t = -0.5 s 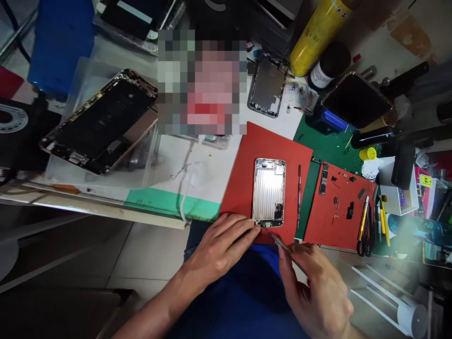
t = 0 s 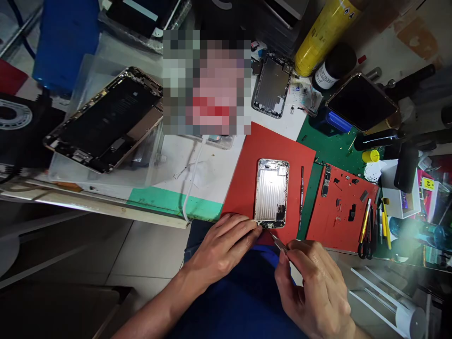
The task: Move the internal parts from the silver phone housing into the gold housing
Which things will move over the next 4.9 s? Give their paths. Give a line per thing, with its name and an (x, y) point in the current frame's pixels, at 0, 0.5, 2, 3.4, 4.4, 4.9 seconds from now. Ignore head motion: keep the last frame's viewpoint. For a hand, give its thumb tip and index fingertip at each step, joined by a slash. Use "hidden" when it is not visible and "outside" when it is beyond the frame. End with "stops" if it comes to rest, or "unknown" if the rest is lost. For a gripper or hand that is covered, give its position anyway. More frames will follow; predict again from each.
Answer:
metal tweezers: (288, 252) (284, 249) (277, 250) (287, 250) (281, 247) (278, 239)
right hand: (283, 253)/(282, 252) (283, 246)/(280, 249) (278, 259)/(271, 257) (288, 244)/(287, 246) (278, 243)/(277, 242) (278, 237)/(276, 243)

